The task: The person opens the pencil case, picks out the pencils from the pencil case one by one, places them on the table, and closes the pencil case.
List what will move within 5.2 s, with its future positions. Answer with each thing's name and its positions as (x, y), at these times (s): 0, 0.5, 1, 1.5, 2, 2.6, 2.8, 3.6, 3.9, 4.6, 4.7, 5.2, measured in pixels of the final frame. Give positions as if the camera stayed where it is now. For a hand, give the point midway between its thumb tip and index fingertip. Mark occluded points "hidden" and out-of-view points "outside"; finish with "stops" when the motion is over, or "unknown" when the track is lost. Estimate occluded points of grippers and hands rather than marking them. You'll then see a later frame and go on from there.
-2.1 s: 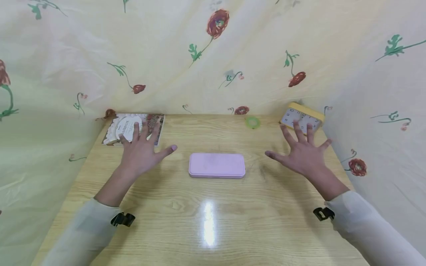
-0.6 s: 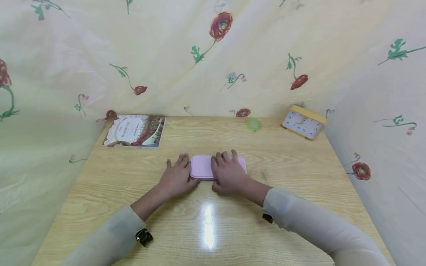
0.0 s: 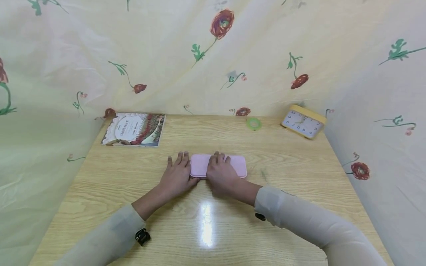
left hand: (201, 170) (202, 169) (205, 168) (204, 170) (203, 170) (205, 168) (205, 168) (205, 169) (204, 167) (206, 161) stops
right hand: (220, 167) (222, 168) (222, 169) (222, 170) (223, 158) (229, 133) (228, 136) (218, 159) (218, 159) (218, 160) stops

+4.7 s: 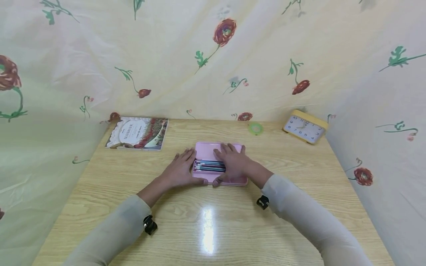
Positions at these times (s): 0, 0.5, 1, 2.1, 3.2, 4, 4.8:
red striped pencil: hidden hidden (217, 164) (247, 157) (278, 160) stops
right hand: (219, 166) (222, 167) (222, 169) (249, 158) (280, 160) (264, 160) (239, 164)

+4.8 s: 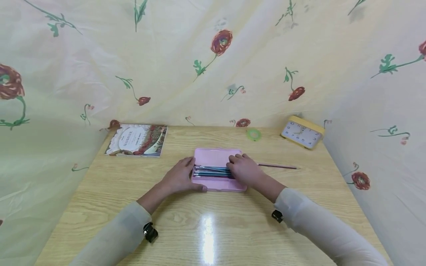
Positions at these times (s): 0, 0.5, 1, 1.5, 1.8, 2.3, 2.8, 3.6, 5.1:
light blue pencil: (218, 168) (218, 167) (218, 167) (217, 167) (217, 167) (224, 164) (247, 161) (276, 166) (277, 168)
right hand: (238, 170) (236, 170) (231, 169) (221, 169) (222, 168) (231, 167) (253, 163) (281, 168) (263, 166)

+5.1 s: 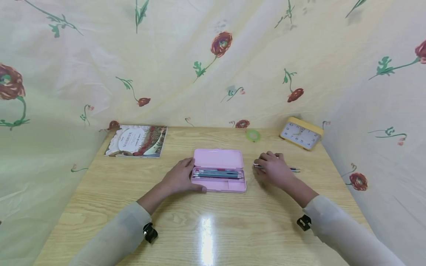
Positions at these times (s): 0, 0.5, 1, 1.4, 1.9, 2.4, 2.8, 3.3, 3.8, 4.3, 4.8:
dark teal pencil: hidden (217, 173) (217, 172) (217, 172) (217, 171) (226, 166) (249, 165) (276, 169) stops
right hand: (262, 167) (237, 174) (231, 175) (229, 174) (223, 173) (234, 168) (257, 165) (284, 171) (285, 172) (281, 170) (249, 172)

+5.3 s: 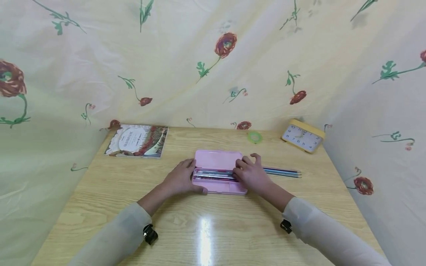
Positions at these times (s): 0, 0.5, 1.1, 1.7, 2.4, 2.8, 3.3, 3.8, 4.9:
gray-blue striped pencil: hidden (218, 171) (218, 170) (220, 169) (245, 162) (267, 169) (279, 175) stops
right hand: (242, 174) (237, 172) (233, 170) (229, 169) (256, 165) (276, 171) (288, 176) (288, 177) (246, 176)

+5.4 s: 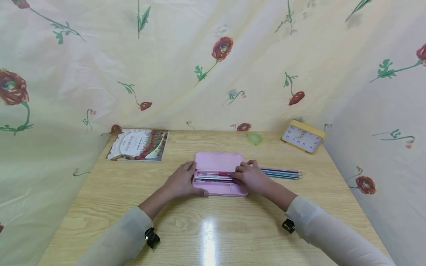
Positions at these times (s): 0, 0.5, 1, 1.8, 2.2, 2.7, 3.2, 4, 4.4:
green striped pencil: (219, 180) (219, 177) (218, 176) (225, 172) (242, 170) (269, 172) (278, 178) stops
right hand: (240, 179) (238, 179) (226, 176) (234, 173) (251, 172) (277, 175) (287, 180) (279, 179) (249, 179)

